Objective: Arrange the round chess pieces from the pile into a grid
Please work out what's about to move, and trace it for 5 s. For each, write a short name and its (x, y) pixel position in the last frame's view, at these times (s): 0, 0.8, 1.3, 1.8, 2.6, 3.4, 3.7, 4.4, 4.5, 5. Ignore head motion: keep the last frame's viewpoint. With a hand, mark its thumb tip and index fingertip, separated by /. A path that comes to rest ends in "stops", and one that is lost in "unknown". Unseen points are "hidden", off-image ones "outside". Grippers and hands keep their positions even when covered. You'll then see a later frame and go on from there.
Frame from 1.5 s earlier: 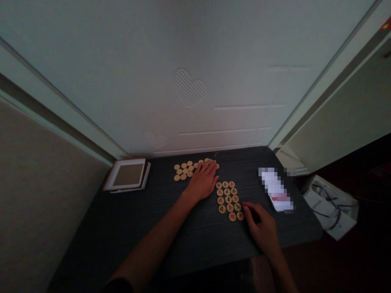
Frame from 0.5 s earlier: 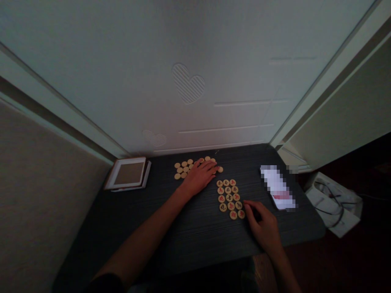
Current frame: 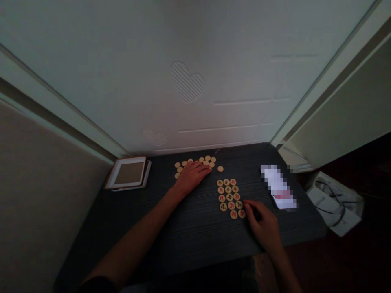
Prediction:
round wooden chess piece with dark character: (221, 169) (212, 174) (197, 204) (201, 223) (203, 224) (201, 224) (199, 223) (201, 222) (200, 223) (200, 226)
left hand: (206, 174)/(212, 172) (208, 184)/(216, 180) (194, 212)/(199, 209) (201, 230)/(205, 222) (203, 229)/(204, 222) (199, 225)/(202, 220) (202, 228)/(201, 222) (201, 228)/(201, 220) (202, 229)/(201, 221) (200, 221)/(199, 224)
right hand: (248, 207)/(244, 203) (248, 207)/(244, 204) (252, 207)/(248, 202) (212, 237)/(203, 228) (207, 230)/(201, 224) (205, 233)/(199, 219) (203, 235)/(197, 219) (205, 232)/(200, 219) (205, 233)/(200, 221) (203, 234)/(199, 222)

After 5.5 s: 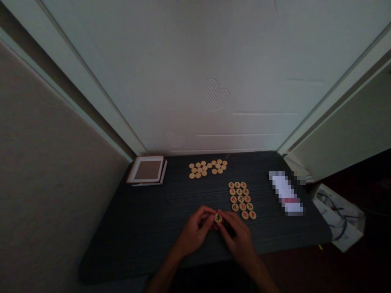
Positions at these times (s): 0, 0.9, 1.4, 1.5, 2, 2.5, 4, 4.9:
left hand: (217, 217)/(217, 217) (220, 223)/(220, 214) (221, 226)/(223, 219) (221, 226)/(222, 218) (221, 224)/(221, 216) (219, 221)/(217, 218) (220, 223)/(218, 215) (216, 219)/(221, 215)
right hand: (221, 225)/(217, 213) (223, 222)/(220, 214) (223, 220)/(222, 219) (224, 220)/(221, 220) (224, 223)/(221, 215) (220, 229)/(215, 220) (224, 224)/(217, 216) (221, 225)/(217, 215)

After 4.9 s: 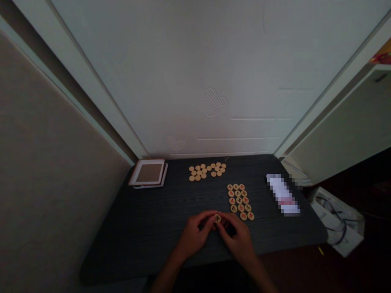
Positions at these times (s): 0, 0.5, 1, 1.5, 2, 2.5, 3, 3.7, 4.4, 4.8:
round wooden chess piece with dark character: (218, 218) (218, 218) (218, 218) (218, 221) (217, 220) (222, 222) (233, 224) (233, 217) stops
left hand: (215, 219)/(220, 215) (217, 223)/(218, 215) (217, 224)/(220, 217) (219, 227)/(220, 220) (218, 225)/(218, 216) (222, 227)/(222, 220) (234, 230)/(237, 224) (231, 223)/(234, 217) (231, 222)/(236, 221) (232, 222)/(236, 220)
right hand: (220, 225)/(217, 215) (220, 224)/(218, 215) (219, 223)/(218, 216) (219, 220)/(218, 220) (222, 219)/(217, 217) (226, 224)/(222, 221) (238, 223)/(234, 224) (259, 227)/(253, 220) (251, 225)/(246, 216) (249, 225)/(244, 215)

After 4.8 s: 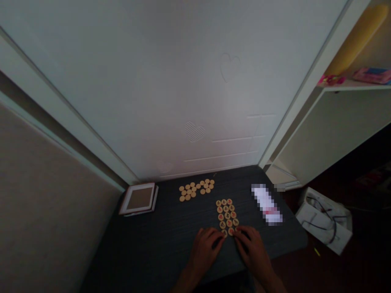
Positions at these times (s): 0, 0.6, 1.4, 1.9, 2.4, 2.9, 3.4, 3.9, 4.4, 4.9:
round wooden chess piece with red character: (212, 181) (212, 181) (212, 181) (214, 185) (216, 190) (206, 230) (203, 246) stops
left hand: (222, 240)/(226, 238) (222, 240)/(226, 237) (210, 191)/(211, 182) (218, 191)/(222, 185) (215, 194)/(219, 191) (206, 236)/(211, 229) (206, 253)/(206, 245) (205, 250)/(205, 247) (206, 246)/(206, 247) (206, 243)/(205, 245)
right hand: (238, 241)/(232, 232) (239, 240)/(234, 232) (242, 236)/(239, 231) (244, 236)/(240, 231) (244, 235)/(241, 231) (227, 246)/(221, 239) (208, 253)/(201, 248) (207, 252)/(202, 248) (206, 253)/(202, 245) (205, 253)/(203, 243)

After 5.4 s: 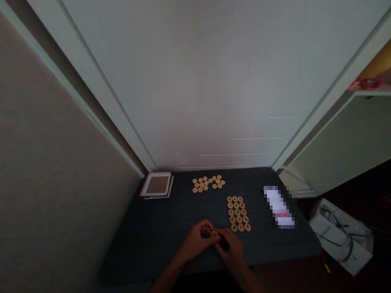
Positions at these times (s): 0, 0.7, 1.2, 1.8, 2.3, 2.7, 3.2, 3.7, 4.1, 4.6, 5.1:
round wooden chess piece with red character: (214, 234) (216, 234) (216, 233) (216, 235) (217, 233) (216, 233) (215, 233) (215, 233) (216, 233) (216, 232) (224, 227)
left hand: (220, 237)/(214, 234) (217, 228)/(215, 234) (219, 234)/(217, 233) (217, 230)/(216, 232) (216, 231)/(217, 231) (218, 232)/(218, 231) (218, 233)/(216, 232) (215, 229)/(216, 232) (218, 232)/(217, 231) (217, 226)/(217, 232) (226, 228)/(227, 226)
right hand: (216, 241)/(213, 233) (215, 240)/(214, 232) (217, 239)/(215, 230) (216, 240)/(215, 232) (217, 239)/(216, 230) (217, 240)/(216, 230) (217, 241)/(214, 232) (217, 240)/(215, 231) (217, 239)/(215, 229) (218, 239)/(216, 230) (226, 234)/(224, 224)

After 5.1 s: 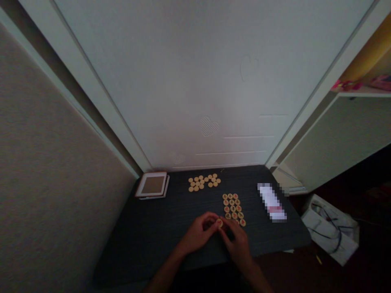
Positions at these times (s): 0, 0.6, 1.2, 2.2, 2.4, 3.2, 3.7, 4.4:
round wooden chess piece with red character: (219, 223) (217, 203) (220, 195) stops
round wooden chess piece, blank face: (210, 185) (210, 185) (210, 185) (210, 185) (210, 185) hidden hidden (211, 206)
left hand: (221, 223)/(222, 222) (220, 204)/(217, 203) (221, 195)/(221, 194) (220, 199)/(222, 195) (220, 200)/(223, 195) (213, 192)/(218, 185) (210, 198)/(214, 191) (212, 209)/(215, 209)
right hand: (221, 230)/(219, 220) (243, 217)/(241, 210) (252, 213)/(251, 207) (253, 213)/(251, 207) (252, 212)/(251, 207) (253, 212)/(251, 207) (252, 212)/(251, 207) (250, 216)/(247, 211)

